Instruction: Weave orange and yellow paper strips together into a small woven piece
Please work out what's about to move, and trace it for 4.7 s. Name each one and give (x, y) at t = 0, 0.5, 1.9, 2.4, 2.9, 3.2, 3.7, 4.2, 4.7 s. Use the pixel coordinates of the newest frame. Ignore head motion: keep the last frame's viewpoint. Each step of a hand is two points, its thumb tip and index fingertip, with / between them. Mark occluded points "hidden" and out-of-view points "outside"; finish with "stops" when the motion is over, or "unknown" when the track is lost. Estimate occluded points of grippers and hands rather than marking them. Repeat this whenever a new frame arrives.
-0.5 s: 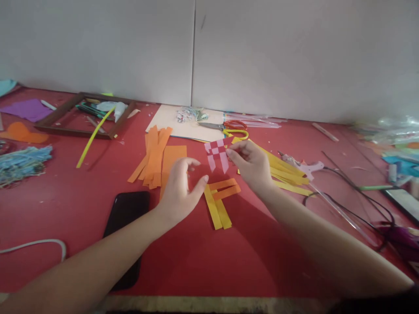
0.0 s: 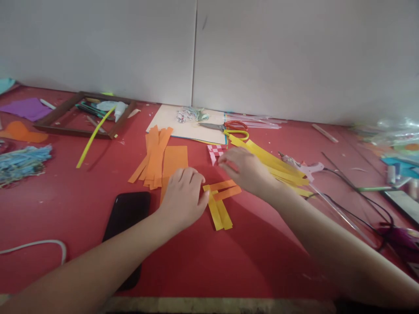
orange and yellow paper weave: (216, 198) (214, 199) (214, 194) (213, 191) (212, 189) (213, 190) (215, 194) (214, 190) (212, 185)
yellow paper strip: (223, 212) (222, 212) (222, 204) (219, 201) (221, 201) (222, 190) (223, 198) (238, 184) (245, 166)
left hand: (205, 190)/(203, 185) (206, 193)/(201, 189) (212, 182)/(206, 176) (212, 179)/(206, 173) (213, 177)/(206, 172) (214, 180)/(208, 173) (219, 185)/(212, 179) (214, 180)/(206, 172) (213, 176)/(203, 170)
right hand: (223, 163)/(219, 166) (218, 185)/(215, 186) (219, 180)/(218, 173) (217, 169)/(218, 162) (230, 185)/(224, 186) (223, 196)/(223, 194) (224, 190)/(221, 185) (241, 189)/(239, 186) (249, 180)/(246, 177)

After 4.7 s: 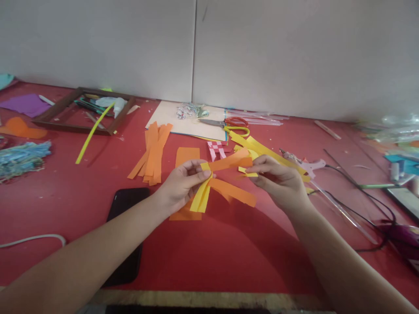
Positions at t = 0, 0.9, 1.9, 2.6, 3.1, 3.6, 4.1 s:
orange and yellow paper weave: (211, 181) (212, 184) (212, 184) (218, 206) (219, 217) stops
yellow paper strip: (244, 161) (249, 171) (256, 173) (238, 183) (236, 187) (233, 192) (230, 187)
left hand: (212, 172)/(203, 167) (213, 176)/(206, 167) (214, 177)/(206, 170) (227, 200)/(227, 193) (228, 212)/(230, 205) (229, 210)/(229, 202) (228, 209)/(227, 202)
right hand: (249, 176)/(246, 173) (247, 173)/(250, 166) (259, 172)/(260, 164) (237, 188)/(241, 187) (232, 190)/(239, 190) (228, 194)/(235, 195) (228, 194)/(235, 194)

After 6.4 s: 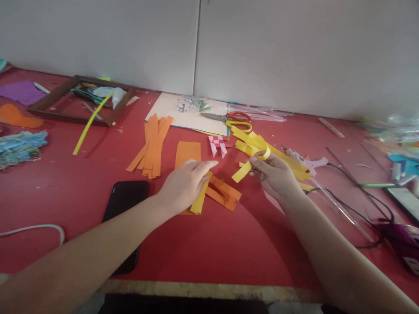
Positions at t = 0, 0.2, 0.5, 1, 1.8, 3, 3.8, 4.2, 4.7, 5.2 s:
left hand: (206, 175)/(216, 164) (212, 182)/(217, 174) (214, 195)/(212, 187) (214, 196)/(212, 193) (214, 196)/(215, 189) (212, 196)/(222, 180) (213, 193)/(218, 186) (209, 185)/(217, 182) (209, 184)/(212, 190) (208, 182)/(211, 185)
right hand: (251, 158)/(256, 157) (244, 162)/(250, 158) (245, 160)/(253, 158) (249, 162)/(266, 169) (229, 183)/(232, 183) (225, 204)/(232, 205) (232, 178)/(232, 186) (244, 165)/(254, 155) (254, 156)/(257, 150) (260, 151)/(256, 149)

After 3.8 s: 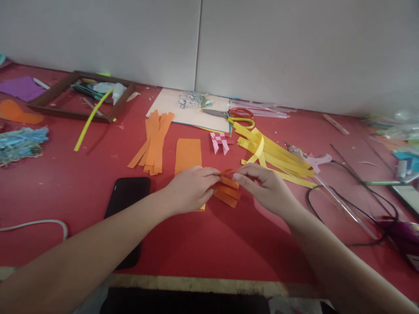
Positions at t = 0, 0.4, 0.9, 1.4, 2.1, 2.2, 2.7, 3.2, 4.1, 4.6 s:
yellow paper strip: (256, 156) (253, 158) (248, 157) (248, 155) (220, 177) (219, 178) (217, 177) stops
left hand: (215, 190)/(220, 182) (211, 182)/(219, 179) (210, 180)/(214, 187) (209, 178)/(212, 182) (212, 180)/(218, 181) (212, 184)/(221, 180) (199, 172)/(216, 169) (208, 177)/(210, 178) (207, 178)/(211, 176) (207, 181)/(214, 171)
right hand: (234, 175)/(234, 182) (247, 162)/(256, 151) (256, 153)/(259, 147) (263, 148)/(258, 145) (226, 174)/(222, 166) (229, 174)/(223, 165) (225, 187)/(220, 181) (220, 190)/(216, 182) (232, 193)/(224, 185) (235, 187)/(226, 183)

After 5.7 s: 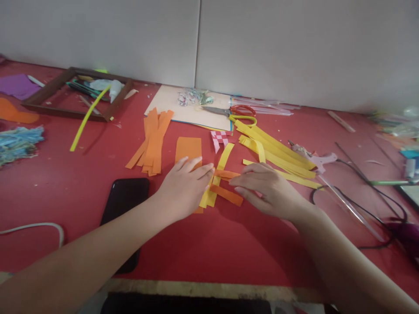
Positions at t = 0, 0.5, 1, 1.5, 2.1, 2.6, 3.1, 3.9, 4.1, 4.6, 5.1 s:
orange and yellow paper weave: (211, 186) (211, 186) (212, 186) (211, 187) (211, 186) (212, 189) (214, 191) (214, 193) (215, 193) (216, 194) (218, 197)
yellow paper strip: (217, 176) (217, 176) (217, 176) (218, 176) (217, 176) (218, 180) (219, 182) (221, 185) (221, 185) (223, 188) (225, 196)
left hand: (203, 183)/(214, 172) (204, 184)/(214, 172) (206, 185)/(214, 172) (204, 184)/(215, 173) (205, 185)/(213, 173) (211, 190)/(215, 175) (213, 191)/(221, 173) (221, 185)/(214, 163) (221, 186)/(216, 166) (224, 184)/(221, 166) (228, 184)/(221, 169)
right hand: (239, 189)/(230, 188) (240, 185)/(233, 183) (226, 197)/(218, 189) (223, 198)/(213, 186) (224, 194)/(219, 179) (230, 174)/(228, 174) (226, 176)/(226, 181) (227, 175)/(229, 178) (226, 176)/(232, 171) (231, 178)/(228, 180) (232, 175)/(231, 172)

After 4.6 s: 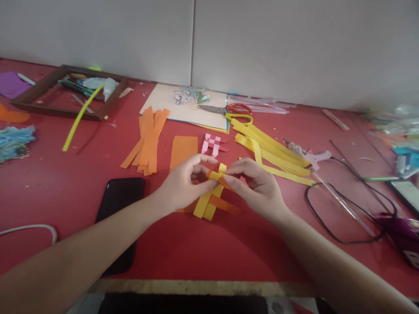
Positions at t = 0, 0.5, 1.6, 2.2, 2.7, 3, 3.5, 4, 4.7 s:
orange and yellow paper weave: (211, 193) (214, 196) (208, 180) (206, 177) (206, 178) (206, 179) (209, 186) (209, 198) (209, 192)
yellow paper strip: (218, 187) (220, 195) (214, 183) (211, 179) (211, 182) (211, 184) (213, 191) (214, 206) (214, 202)
left hand: (220, 182)/(216, 165) (223, 182)/(216, 168) (211, 165)/(208, 155) (209, 162)/(208, 157) (209, 163)/(207, 157) (210, 165)/(210, 160) (213, 172)/(212, 162) (211, 183)/(210, 179) (196, 178)/(204, 169)
right hand: (226, 177)/(224, 178) (227, 173)/(227, 171) (215, 192)/(222, 185) (223, 199)/(226, 182) (223, 186)/(228, 169) (225, 180)/(226, 161) (226, 174)/(226, 164) (225, 180)/(225, 176) (222, 185)/(209, 180)

